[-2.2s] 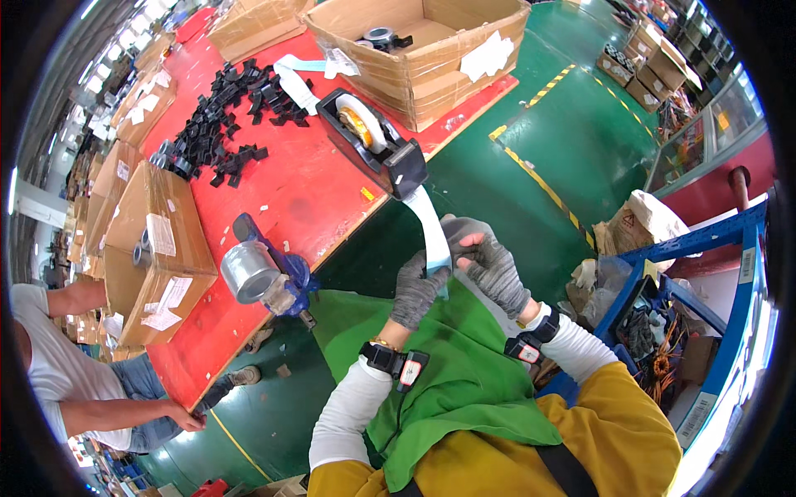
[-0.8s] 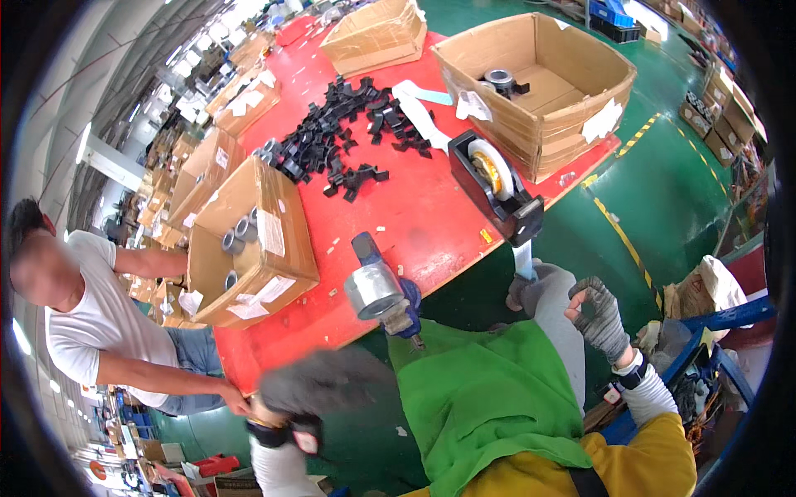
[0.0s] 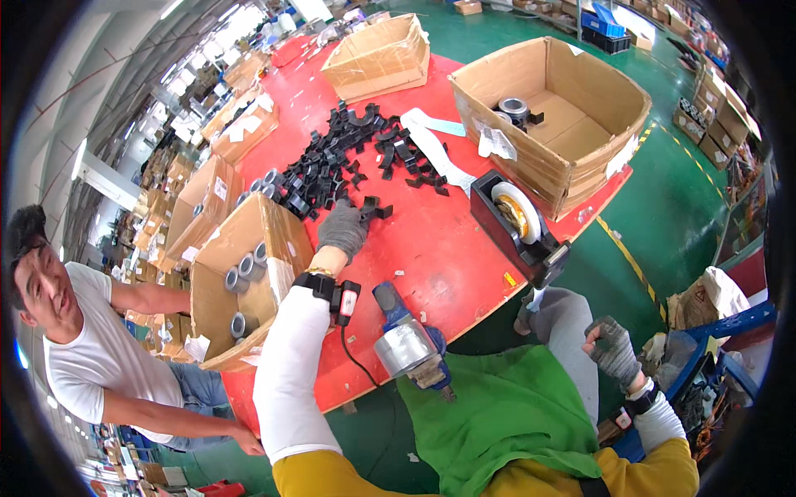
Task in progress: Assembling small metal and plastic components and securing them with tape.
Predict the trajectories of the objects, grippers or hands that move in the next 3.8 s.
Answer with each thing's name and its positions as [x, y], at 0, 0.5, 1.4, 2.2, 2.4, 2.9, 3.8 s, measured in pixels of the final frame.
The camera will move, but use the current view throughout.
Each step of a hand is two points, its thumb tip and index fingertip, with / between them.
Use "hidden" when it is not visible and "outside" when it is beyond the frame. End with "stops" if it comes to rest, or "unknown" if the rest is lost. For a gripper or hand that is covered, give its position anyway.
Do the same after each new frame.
black plastic bracket: [374, 210] [454, 336] [513, 372] [391, 356] [388, 346] [393, 338] [394, 345]
left hand: [363, 219]/[357, 217] [441, 383]/[429, 368] [520, 401]/[509, 391] [353, 346]/[363, 338] [355, 341]/[369, 330] [348, 350]/[366, 339] [327, 365]/[340, 370]
right hand: [587, 349]/[593, 343] [529, 332]/[538, 323] [515, 352]/[529, 337] [418, 318]/[424, 307] [414, 309]/[418, 303] [437, 302]/[435, 296] [477, 302]/[470, 291]

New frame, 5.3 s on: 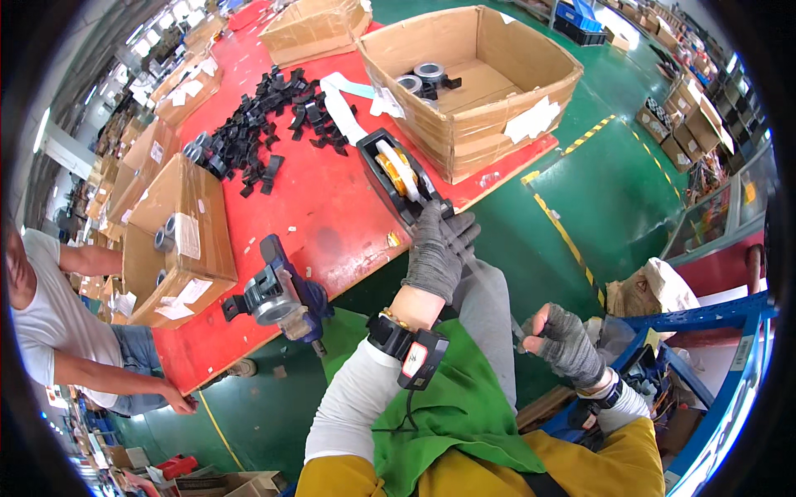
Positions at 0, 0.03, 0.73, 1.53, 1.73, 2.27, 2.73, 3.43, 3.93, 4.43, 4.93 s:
strip of clear tape: [493, 296] [493, 297] [491, 311] [295, 343] [303, 334] [307, 336] [321, 336] [283, 331] [270, 309] [267, 271] [264, 255]
left hand: [432, 198]/[459, 207] [432, 197]/[459, 207] [468, 247]/[480, 240] [197, 266]/[267, 259] [215, 269]/[278, 259] [201, 273]/[271, 249] [328, 373]/[337, 362] [346, 352]/[355, 356] [337, 359]/[349, 360] [261, 274]/[271, 260] [254, 251]/[260, 243]
right hand: [527, 344]/[539, 332] [526, 344]/[537, 331] [512, 347]/[521, 337] [363, 428]/[351, 404] [367, 416]/[360, 393] [370, 405]/[366, 383] [366, 399]/[360, 376] [313, 354]/[318, 341] [317, 318]/[290, 319] [324, 287]/[291, 296] [369, 266]/[352, 287]

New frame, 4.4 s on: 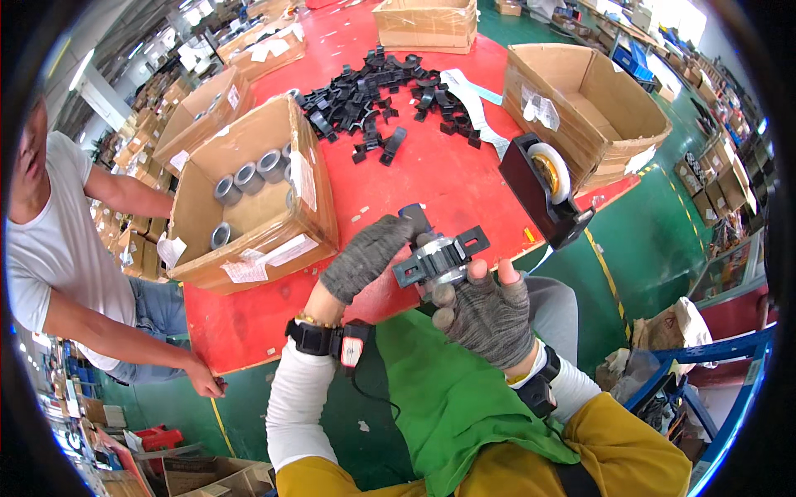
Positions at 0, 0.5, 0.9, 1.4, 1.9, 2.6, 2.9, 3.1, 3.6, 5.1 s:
silver metal cylinder: [442, 266] [442, 266] [442, 266] [442, 266] [442, 266] [446, 265] [448, 265] [532, 255] [672, 79] [580, 121]
black plastic bracket: [442, 257] [442, 257] [442, 257] [442, 257] [442, 257] [469, 235] [461, 260] [553, 248] [655, 49] [585, 138]
strip of clear tape: [428, 239] [424, 221] [423, 213] [422, 225] hidden hidden hidden hidden hidden hidden
left hand: [402, 244]/[416, 231] [416, 214]/[417, 207] [410, 201]/[413, 185] [379, 192]/[384, 187] [437, 258]/[436, 229] [439, 255]/[429, 223] [432, 257]/[414, 228] [494, 248]/[491, 203] [356, 279]/[339, 254] [353, 311]/[338, 298]
right hand: [509, 263]/[486, 266] [556, 248]/[529, 268] [431, 221]/[430, 221] [432, 235]/[431, 228] [455, 299]/[457, 281] [438, 349]/[434, 341] [507, 319]/[505, 260] [529, 319]/[526, 204] [663, 85]/[650, 81] [581, 131]/[579, 135]

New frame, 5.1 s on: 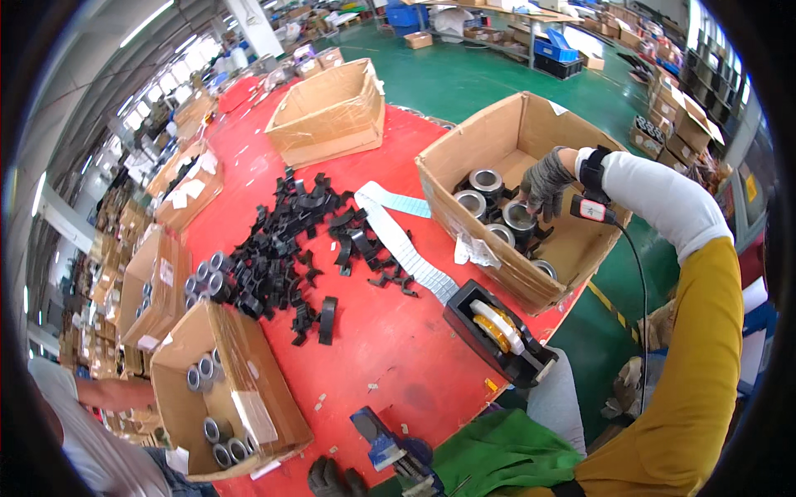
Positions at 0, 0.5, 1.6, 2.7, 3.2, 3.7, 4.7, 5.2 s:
long white and blue label strip: [404, 248] [404, 248] [404, 248] [404, 248] [404, 248] [404, 248] [404, 248] [524, 387]
silver metal cylinder: hidden [187, 399] [228, 348] [256, 465] [386, 457] [391, 454] [380, 458] [380, 458]
thin metal vise handle: [450, 491] [450, 491] [450, 491] [450, 491] [450, 491] [442, 485] [430, 487] [430, 487]
left hand: [345, 471]/[328, 463] [339, 473]/[321, 462] [236, 350]/[235, 335] [279, 491]/[240, 458] [397, 482]/[369, 448] [402, 476]/[379, 440] [517, 398]/[487, 375] [522, 406]/[521, 397]
right hand: [528, 210]/[526, 210] [575, 214]/[554, 195] [660, 274]/[655, 259] [486, 446]/[470, 432] [458, 481]/[444, 452] [444, 490]/[436, 470] [569, 373]/[565, 369] [552, 405]/[554, 398]

